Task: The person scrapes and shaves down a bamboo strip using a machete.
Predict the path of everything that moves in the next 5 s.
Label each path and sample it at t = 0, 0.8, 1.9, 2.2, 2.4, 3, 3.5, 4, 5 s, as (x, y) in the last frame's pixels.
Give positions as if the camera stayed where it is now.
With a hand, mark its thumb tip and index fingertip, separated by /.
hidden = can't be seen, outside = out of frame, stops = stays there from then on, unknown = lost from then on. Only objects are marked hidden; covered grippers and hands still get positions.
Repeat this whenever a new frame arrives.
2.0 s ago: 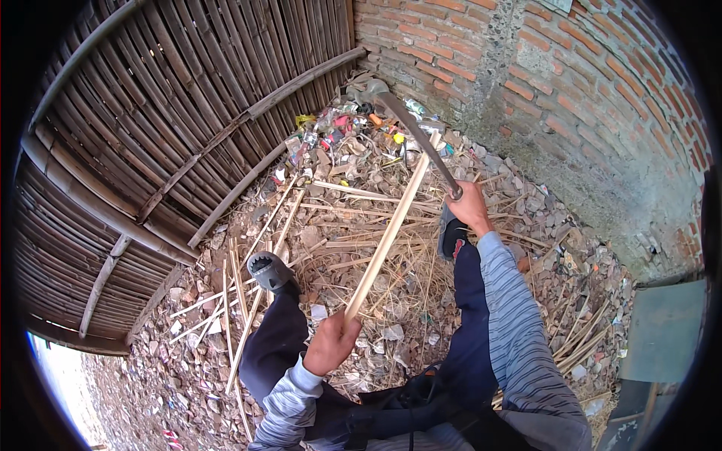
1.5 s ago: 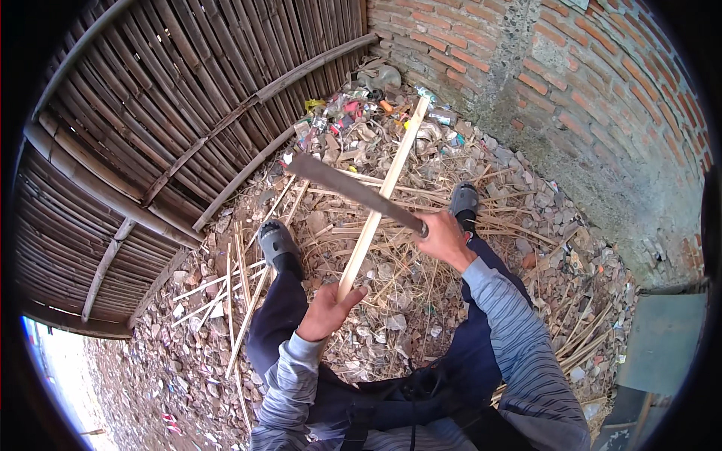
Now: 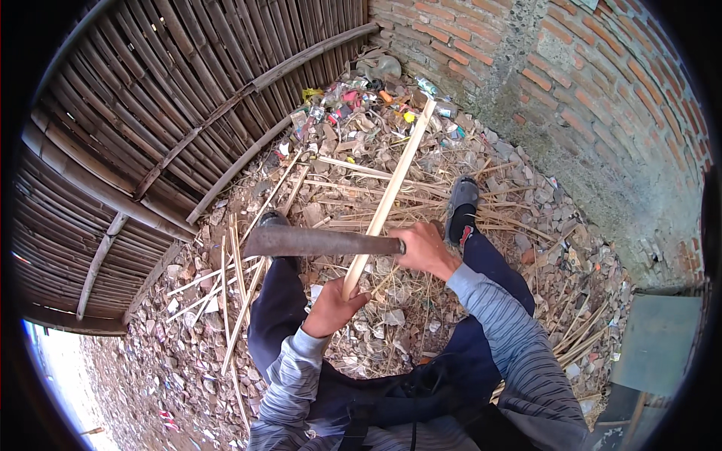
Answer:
machete: (333, 242) (411, 131) (402, 131) (439, 111) (435, 116) (456, 104) (500, 142) (486, 148) (377, 203)
bamboo strip: (386, 204) (388, 219) (398, 211) (403, 213) (406, 215) (404, 229) (422, 235) (418, 223) (401, 228)
left hand: (369, 297)/(351, 303) (373, 316)/(351, 323) (355, 295)/(348, 324) (357, 297)/(349, 324) (358, 299)/(349, 326) (360, 301)/(351, 328) (365, 310)/(356, 334) (372, 306)/(371, 322) (400, 254)/(388, 259)
right hand: (400, 247)/(390, 235) (441, 188)/(442, 181) (434, 189)/(435, 184) (449, 175)/(458, 176) (452, 175)/(460, 176) (457, 167)/(465, 170) (479, 158)/(484, 164) (464, 164)/(453, 171) (422, 239)/(433, 229)

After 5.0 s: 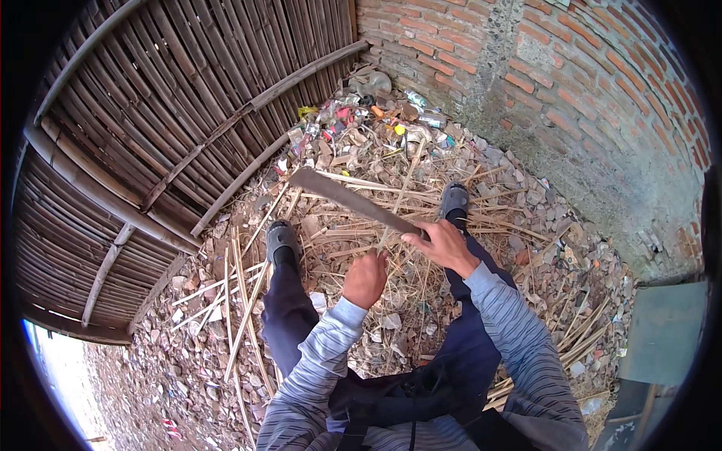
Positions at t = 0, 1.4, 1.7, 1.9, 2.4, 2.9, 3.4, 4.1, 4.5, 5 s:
machete: (363, 206) (359, 198) (365, 198) (365, 206) (357, 250) (413, 167) (496, 182) (415, 195) (365, 262) (362, 302)
bamboo strip: (387, 229) (379, 241) (381, 249) (383, 252) (381, 278) (419, 317) (398, 307) (387, 282) (386, 292) (390, 310)
left hand: (386, 253)/(377, 259) (372, 275)/(368, 282) (370, 299)/(365, 305) (367, 308)/(365, 309) (367, 337)/(364, 343) (380, 373)/(372, 383) (371, 355)/(372, 373) (371, 330)/(371, 345) (373, 332)/(371, 347) (382, 337)/(380, 353)
right hand: (404, 237)/(417, 229) (397, 220)/(406, 219) (404, 225)/(411, 216) (403, 242)/(410, 229) (414, 272)/(415, 246) (445, 223)/(438, 232) (448, 247)/(444, 241) (439, 271)/(445, 259) (429, 294)/(436, 278) (420, 318)/(423, 308)

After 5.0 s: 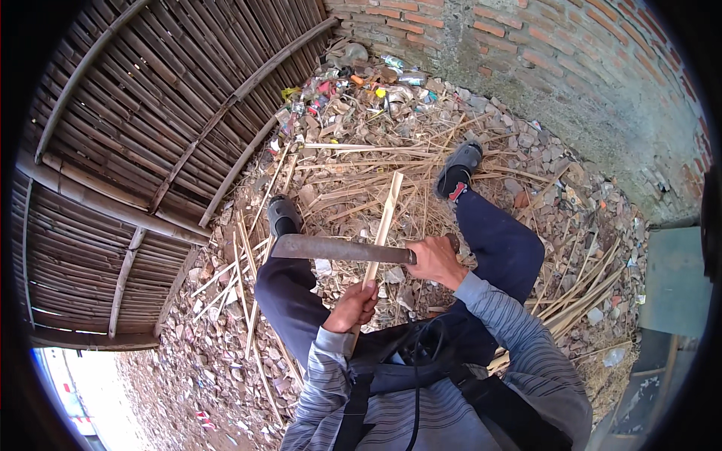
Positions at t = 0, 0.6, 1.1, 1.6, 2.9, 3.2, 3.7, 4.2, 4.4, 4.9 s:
machete: (351, 250) (373, 212) (364, 217) (354, 227) (335, 250) (343, 205) (368, 185) (359, 217) (370, 183) (352, 215)
bamboo strip: (376, 254) (380, 262) (376, 256) (374, 259) (363, 248) (357, 259) (372, 257) (379, 260) (374, 265) (373, 259)
left hand: (371, 281)/(372, 297) (376, 287)/(374, 305) (371, 287)/(369, 305) (371, 286)/(370, 302) (360, 283)/(360, 297) (357, 292)/(356, 303) (368, 295)/(368, 300) (374, 292)/(370, 302) (369, 296)/(367, 307) (368, 298)/(364, 305)
right hand: (410, 260)/(412, 251) (419, 239)/(420, 231) (413, 241)/(416, 236) (405, 251)/(405, 243) (392, 249)/(391, 243) (395, 230)/(397, 223) (398, 244)/(404, 244) (412, 224)/(413, 218) (417, 215)/(419, 209) (409, 228)/(409, 218)

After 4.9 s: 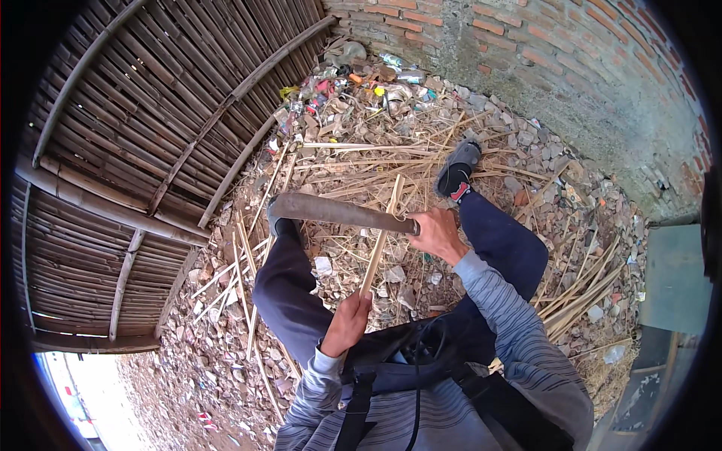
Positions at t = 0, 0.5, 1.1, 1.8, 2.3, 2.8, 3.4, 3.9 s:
machete: (353, 215) (402, 152) (359, 231) (365, 231) (367, 214) (356, 216) (403, 173) (367, 235)
left hand: (370, 299)/(366, 306) (366, 307)/(362, 325) (365, 296)/(361, 319) (369, 302)/(363, 327) (364, 306)/(357, 329) (361, 303)/(354, 326) (355, 311)/(350, 333) (362, 306)/(360, 331)
right hand: (410, 228)/(410, 218) (431, 207)/(440, 211) (409, 259)/(424, 243) (407, 260)/(424, 241) (408, 249)/(424, 235) (399, 252)/(416, 238) (434, 216)/(445, 221) (414, 264)/(431, 249)

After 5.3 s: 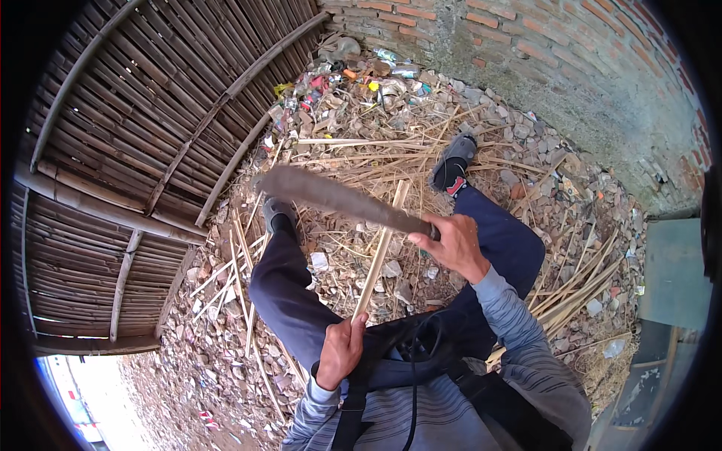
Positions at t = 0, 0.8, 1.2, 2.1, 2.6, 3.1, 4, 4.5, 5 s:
machete: (357, 204) (354, 240) (343, 251) (347, 226) (337, 240) (336, 248) (366, 179) (409, 157) (354, 245)
bamboo strip: (373, 271) (378, 273) (373, 270) (370, 270) (365, 267) (369, 270) (364, 272) (359, 273) (369, 275)
left hand: (363, 317)/(360, 332) (364, 314)/(364, 335) (363, 309)/(364, 331) (359, 311)/(358, 334) (358, 310)/(358, 332) (359, 310)/(358, 331) (355, 324)/(355, 343) (349, 314)/(349, 335) (355, 315)/(353, 337)
right hand: (409, 236)/(422, 221) (410, 264)/(430, 247) (397, 271)/(413, 251) (399, 257)/(414, 243) (387, 272)/(402, 250) (389, 266)/(405, 248) (409, 220)/(422, 222) (439, 221)/(439, 235) (405, 269)/(421, 244)

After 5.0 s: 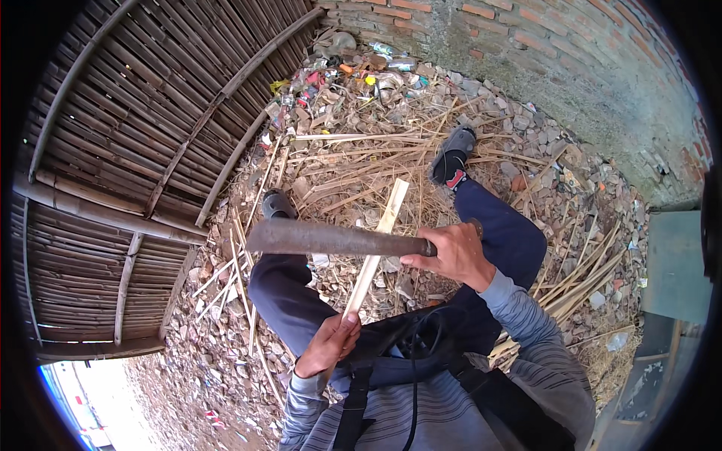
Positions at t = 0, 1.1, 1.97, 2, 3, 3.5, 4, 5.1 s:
machete: (352, 241) (341, 260) (371, 188) (377, 179) (348, 248) (343, 253) (348, 239) (341, 274)
left hand: (353, 312)/(353, 335) (357, 316)/(352, 338) (351, 325)/(346, 345) (351, 328)/(346, 348) (354, 316)/(353, 335) (356, 321)/(351, 317) (361, 315)/(350, 320) (347, 304)/(356, 330)
right hand: (403, 265)/(420, 240) (395, 268)/(413, 246) (409, 240)/(423, 225) (415, 228)/(430, 216) (400, 267)/(422, 245) (397, 274)/(414, 250) (405, 267)/(424, 244) (401, 288)/(422, 265)

